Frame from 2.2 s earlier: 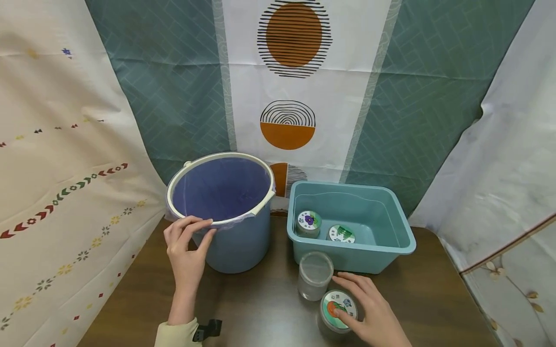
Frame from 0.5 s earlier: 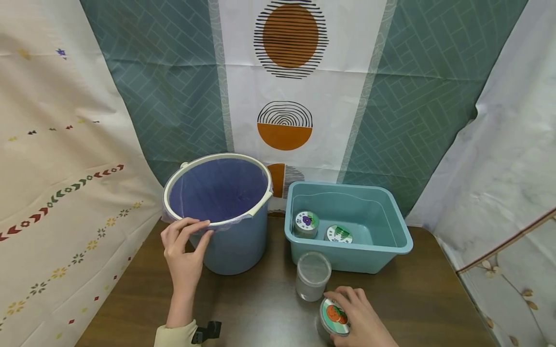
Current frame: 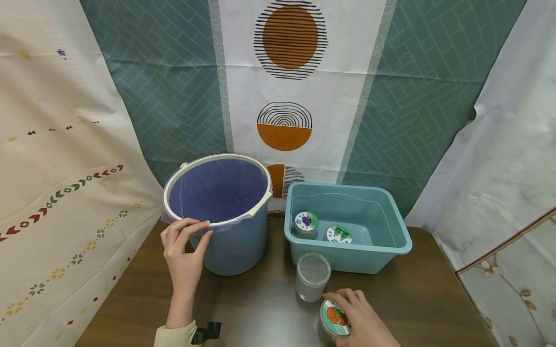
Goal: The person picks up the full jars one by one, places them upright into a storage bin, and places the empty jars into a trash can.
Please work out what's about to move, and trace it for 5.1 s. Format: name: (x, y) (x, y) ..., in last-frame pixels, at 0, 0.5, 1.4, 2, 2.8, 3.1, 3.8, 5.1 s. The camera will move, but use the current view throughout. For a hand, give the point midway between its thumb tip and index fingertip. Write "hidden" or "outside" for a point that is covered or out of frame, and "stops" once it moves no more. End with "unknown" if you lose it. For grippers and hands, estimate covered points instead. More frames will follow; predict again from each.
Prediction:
clear jar with orange fruit label on lid: (334, 322) (335, 319) (338, 265) (309, 220) (277, 184) (258, 174) (243, 158) (246, 187)
right hand: (325, 317) (327, 315) (330, 260) (302, 217) (270, 180) (250, 168) (233, 151) (239, 183)

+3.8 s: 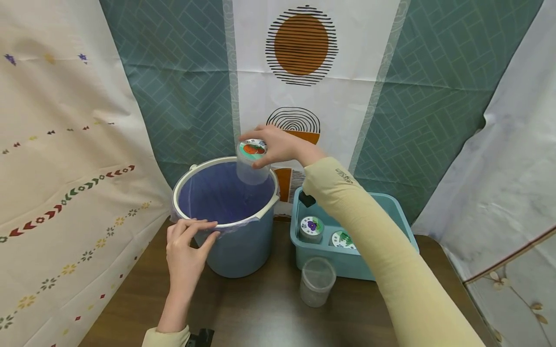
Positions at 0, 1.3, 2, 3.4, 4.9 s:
clear jar with orange fruit label on lid: (253, 161) (255, 189) (238, 216) stops
right hand: (243, 154) (247, 185) (248, 182) (278, 202) (303, 275)

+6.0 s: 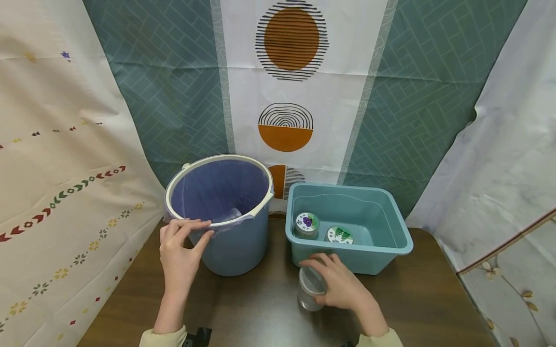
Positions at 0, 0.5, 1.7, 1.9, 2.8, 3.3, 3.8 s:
clear unlabeled plastic jar: (312, 287) (312, 290) (282, 207) (269, 189) (233, 194) (231, 205) (238, 213)
right hand: (306, 282) (306, 286) (276, 200) (262, 175) (220, 186) (217, 192) (222, 188)

